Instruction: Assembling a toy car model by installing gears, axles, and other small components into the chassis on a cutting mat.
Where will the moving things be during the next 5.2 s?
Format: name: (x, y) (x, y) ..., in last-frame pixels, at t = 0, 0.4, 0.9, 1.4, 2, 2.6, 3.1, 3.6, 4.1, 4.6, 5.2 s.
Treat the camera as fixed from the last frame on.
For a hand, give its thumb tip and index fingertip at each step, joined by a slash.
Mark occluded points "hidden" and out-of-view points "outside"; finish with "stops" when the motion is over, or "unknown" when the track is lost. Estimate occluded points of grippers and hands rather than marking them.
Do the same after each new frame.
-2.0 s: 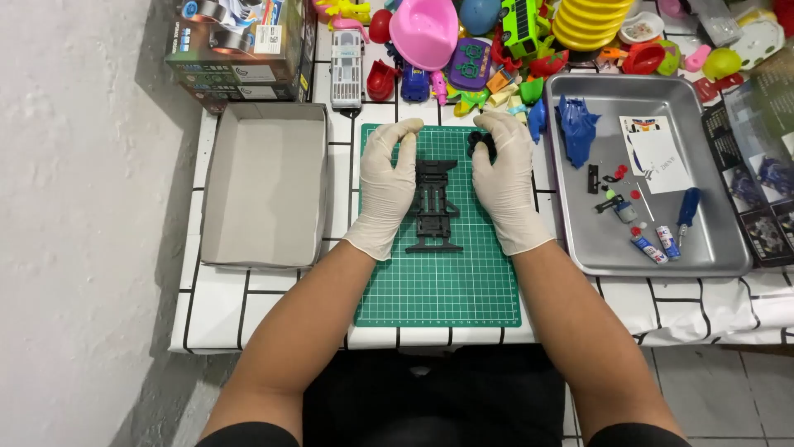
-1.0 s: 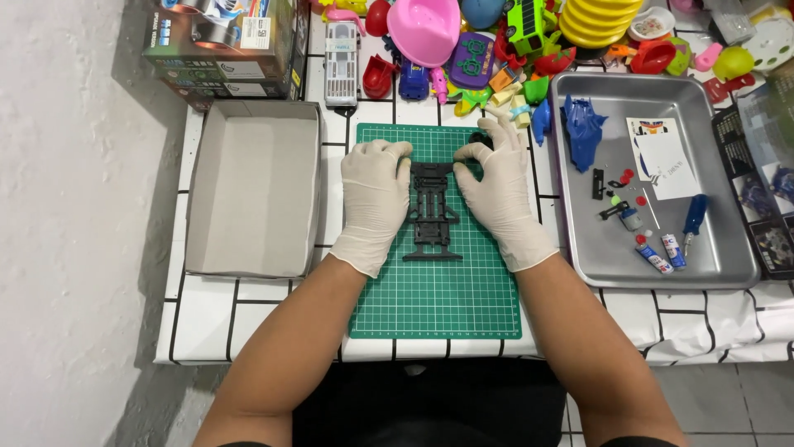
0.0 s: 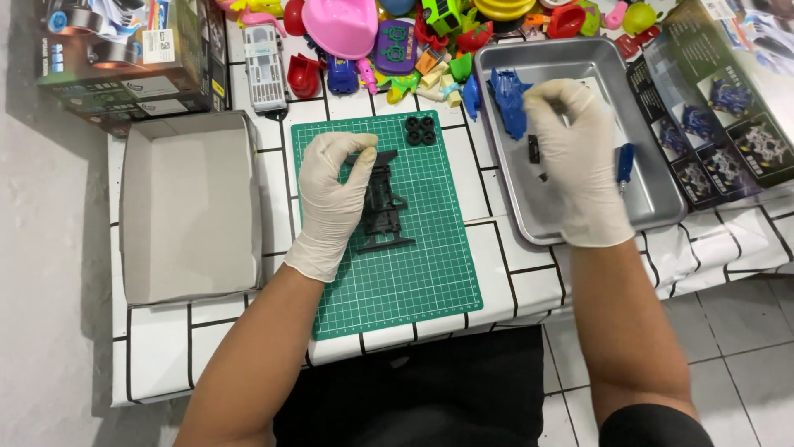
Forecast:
small red rollers: (557, 138) (557, 138) (554, 140) (580, 156) (583, 173) (587, 191) (580, 192) (579, 196) (579, 197) (392, 192) (354, 192)
left hand: (370, 148)/(372, 143) (477, 161)/(478, 155) (546, 130)/(550, 130) (539, 128)/(549, 130) (541, 130)/(553, 135) (553, 134)/(556, 142) (476, 147)/(478, 151) (351, 160)/(354, 158) (341, 170)/(347, 166) (328, 191)/(332, 195) (309, 165)/(311, 146)
right hand: (524, 101)/(519, 96) (569, 134)/(564, 127) (562, 139)/(561, 132) (589, 157)/(579, 150) (585, 162)/(587, 162) (606, 192)/(592, 193) (592, 193)/(580, 192) (593, 195)/(581, 198) (583, 204)/(585, 205) (397, 209)/(388, 199) (335, 193)/(334, 192)

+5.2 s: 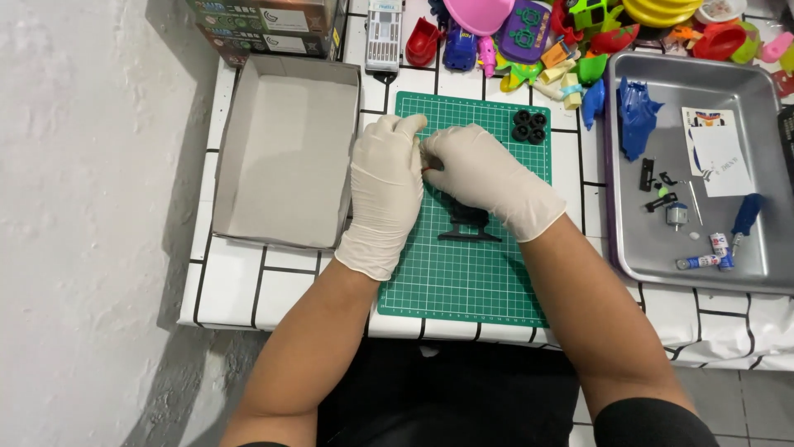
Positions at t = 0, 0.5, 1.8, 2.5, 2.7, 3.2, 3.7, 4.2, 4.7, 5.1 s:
small red rollers: (456, 177) (423, 170) stops
left hand: (417, 137)/(424, 118) (401, 124)/(413, 106) stops
right hand: (431, 172)/(429, 171) (431, 166)/(428, 167) (428, 154)/(423, 158) (428, 162)/(425, 157) (424, 158)/(426, 162) (425, 170)/(420, 159) (430, 170)/(425, 165) (426, 171)/(420, 168) stops

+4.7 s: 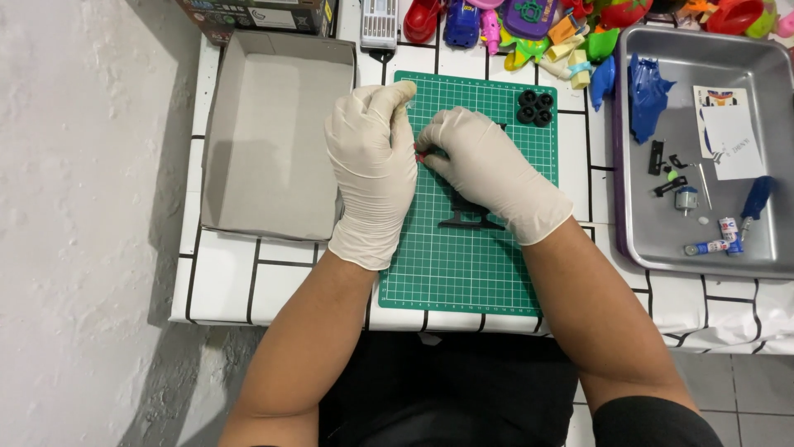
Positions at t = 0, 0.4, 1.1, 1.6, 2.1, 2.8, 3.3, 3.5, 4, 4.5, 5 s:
lime green gear: (672, 175) (672, 175) (672, 175) (672, 175) (672, 175) (672, 175) (672, 175) (672, 175) (672, 175) (667, 172) (598, 197)
left hand: (392, 102)/(409, 86) (394, 102)/(409, 86) (392, 103)/(410, 87) (393, 102)/(409, 86) (417, 108)/(429, 88) (483, 147)/(477, 104) (462, 121)/(468, 130) (465, 117)/(469, 128) (483, 126)/(491, 126) (507, 151)/(507, 148) (512, 157)/(514, 152)
right hand: (424, 157)/(420, 154) (421, 157)/(420, 154) (418, 157)/(418, 148) (418, 157)/(418, 152) (420, 148)/(423, 147) (538, 155)/(558, 190) (731, 217)/(718, 217) (701, 220)/(706, 217) (720, 203)/(717, 187) (684, 178)/(666, 173) (693, 176)/(685, 187)

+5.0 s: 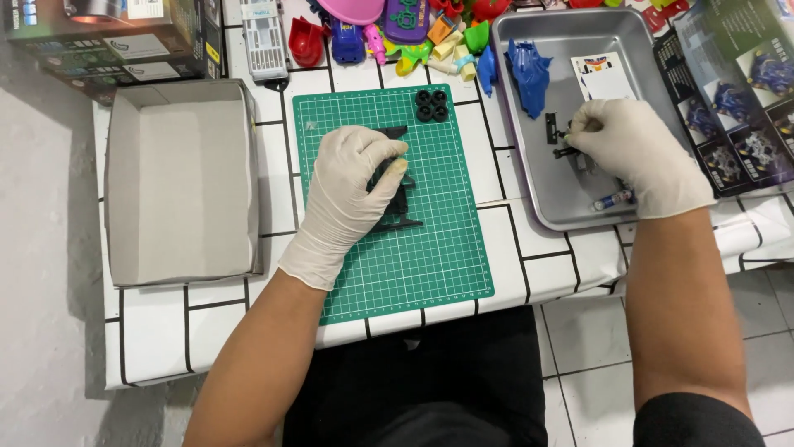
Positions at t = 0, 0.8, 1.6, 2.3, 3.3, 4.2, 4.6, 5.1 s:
lime green gear: (512, 175) (400, 244) stops
small silver motor with blue cap: (587, 161) (587, 161) (587, 161) (587, 161) (588, 152) (470, 219) (435, 247) (434, 248)
left hand: (403, 156)/(404, 151) (377, 150)/(379, 147) (394, 193)/(393, 169) (392, 183)/(394, 166) (543, 176)/(540, 170) (424, 158)/(425, 151) (415, 159)/(419, 150) (414, 159)/(418, 153)
right hand: (583, 138)/(579, 150) (407, 241)/(411, 244) (418, 247)/(415, 243) (418, 249)/(411, 238) (584, 162)/(589, 148) (469, 235)/(465, 208) (437, 253)/(426, 238) (436, 253)/(426, 239)

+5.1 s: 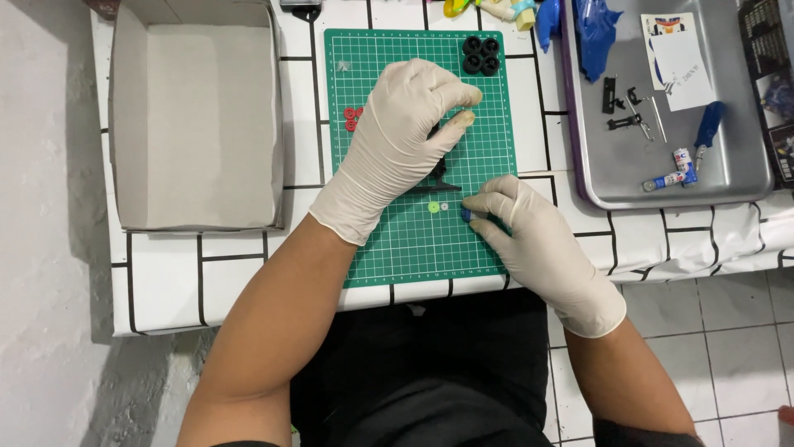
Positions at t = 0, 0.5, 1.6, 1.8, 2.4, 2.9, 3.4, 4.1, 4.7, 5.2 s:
small silver motor with blue cap: (471, 215) (494, 201) (523, 182) (525, 184) (522, 186) (466, 207) (472, 203) (468, 200) (465, 213) (461, 206)
left hand: (469, 112)/(476, 105) (479, 122)/(484, 113) (523, 190)/(535, 160) (517, 183)/(535, 162) (521, 180)/(532, 162) (482, 128)/(482, 134) (482, 129)/(488, 131) stops
right hand: (473, 220)/(463, 205) (499, 211)/(491, 189) (536, 184)/(517, 162) (541, 186)/(513, 164) (538, 187)/(505, 165) (465, 214)/(467, 202) (476, 213)/(470, 182) (468, 209)/(478, 204) (469, 224)/(467, 217) (465, 213)/(468, 210)

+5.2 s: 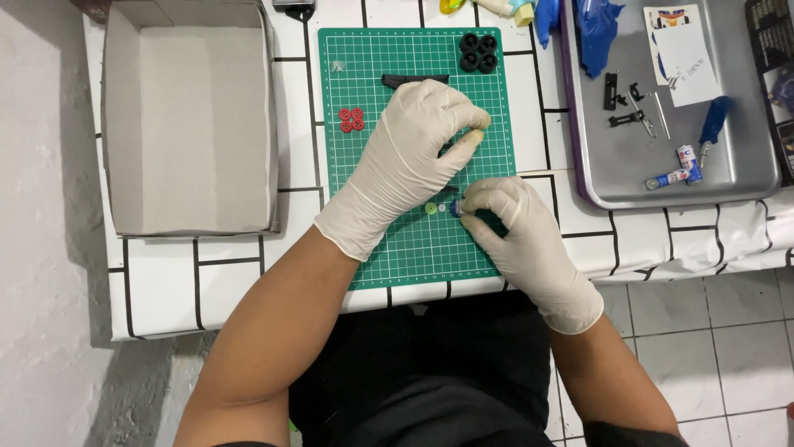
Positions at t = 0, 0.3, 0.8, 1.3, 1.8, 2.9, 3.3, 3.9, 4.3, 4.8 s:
flat black rectangular plastic piece: (610, 91) (610, 91) (610, 91) (610, 91) (610, 91) (605, 65) (431, 34) (392, 45) stops
left hand: (480, 128)/(487, 128) (481, 128)/(487, 129) (482, 131)/(487, 129) (478, 133)/(492, 132) (568, 117)/(570, 113) (585, 60)/(632, 23) (410, 19)/(424, 1) (377, 45)/(379, 39) (369, 53)/(379, 44) (369, 55)/(378, 43)
right hand: (463, 215)/(466, 212) (461, 215)/(465, 210) (459, 216)/(463, 206) (464, 217)/(462, 206) (570, 182)/(577, 174) (631, 67)/(620, 58) (453, 28)/(446, 20) (405, 45)/(405, 40) (403, 42)/(401, 39) (409, 41)/(402, 32)

